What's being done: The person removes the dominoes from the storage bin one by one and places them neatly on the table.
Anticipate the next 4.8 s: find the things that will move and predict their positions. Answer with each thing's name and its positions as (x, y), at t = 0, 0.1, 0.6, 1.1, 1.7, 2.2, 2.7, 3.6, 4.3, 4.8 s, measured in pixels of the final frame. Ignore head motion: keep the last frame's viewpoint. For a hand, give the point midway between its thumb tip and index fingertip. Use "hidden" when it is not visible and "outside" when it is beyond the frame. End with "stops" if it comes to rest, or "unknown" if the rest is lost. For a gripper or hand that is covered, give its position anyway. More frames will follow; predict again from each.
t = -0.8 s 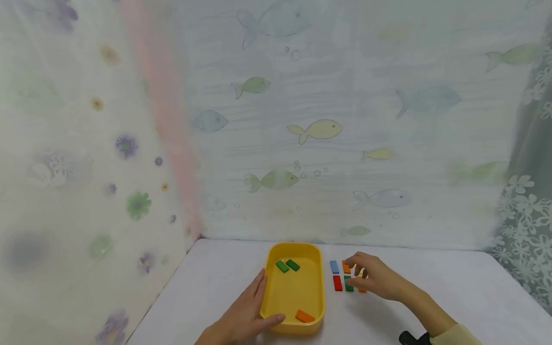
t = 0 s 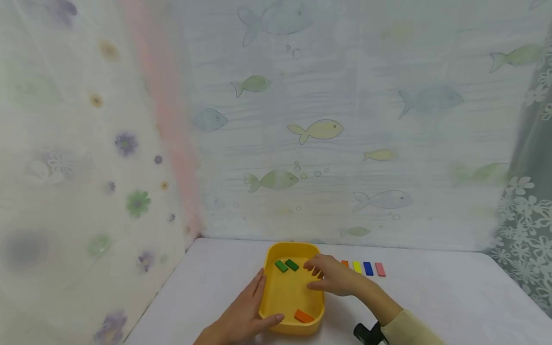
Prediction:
dark green domino: (292, 265) (292, 265) (292, 265) (292, 265) (292, 265) (292, 266) (290, 267) (292, 276) (287, 276) (297, 272)
right hand: (303, 279) (300, 279) (288, 272) (285, 269) (286, 273) (290, 273) (288, 268) (286, 277) (283, 280) (290, 275)

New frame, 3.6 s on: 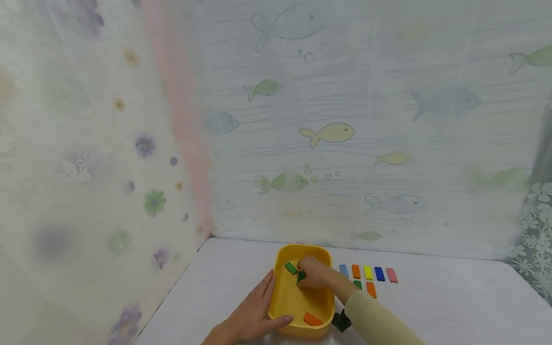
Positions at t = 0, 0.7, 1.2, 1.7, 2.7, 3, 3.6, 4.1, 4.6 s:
dark green domino: (301, 278) (296, 278) (306, 274) (331, 271) (384, 285) (385, 288) stops
right hand: (296, 279) (292, 282) (299, 277) (324, 272) (376, 288) (379, 292) (376, 294) (375, 293) (372, 283)

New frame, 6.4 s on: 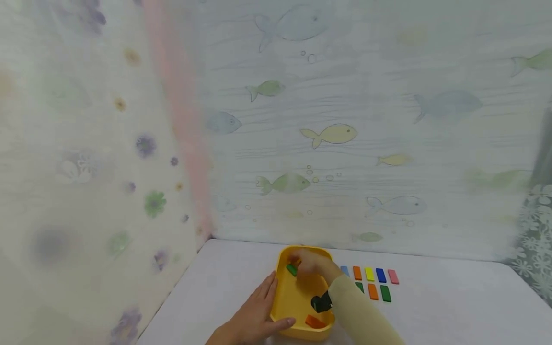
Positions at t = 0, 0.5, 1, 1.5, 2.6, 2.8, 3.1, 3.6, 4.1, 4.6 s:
green domino: (292, 270) (293, 271) (293, 274) (294, 271) (306, 258) (321, 262) (351, 268) (387, 281) (402, 289) (401, 293)
right hand: (291, 269) (290, 273) (290, 275) (288, 277) (300, 261) (314, 264) (343, 270) (378, 283) (393, 293) (392, 294)

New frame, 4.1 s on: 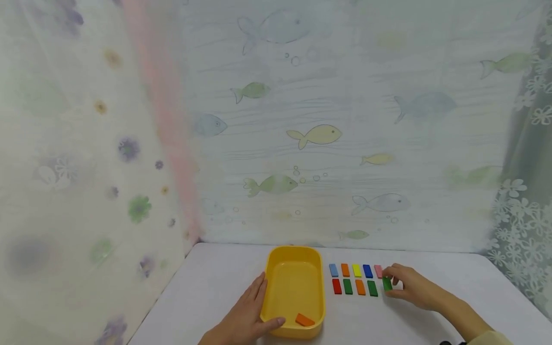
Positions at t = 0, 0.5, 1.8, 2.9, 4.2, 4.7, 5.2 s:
orange domino: (304, 320) (304, 320) (304, 320) (298, 315) (291, 302) (290, 299) (290, 294)
right hand: (379, 287) (378, 289) (316, 290) (292, 315) (283, 308) (282, 304) (285, 297)

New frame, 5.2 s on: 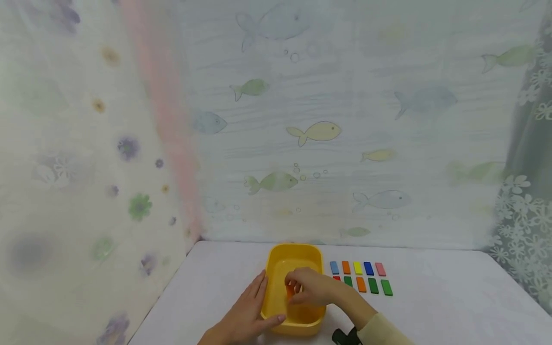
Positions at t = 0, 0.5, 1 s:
orange domino: (291, 291) (315, 278) hidden
right hand: (285, 295) (308, 281) unknown

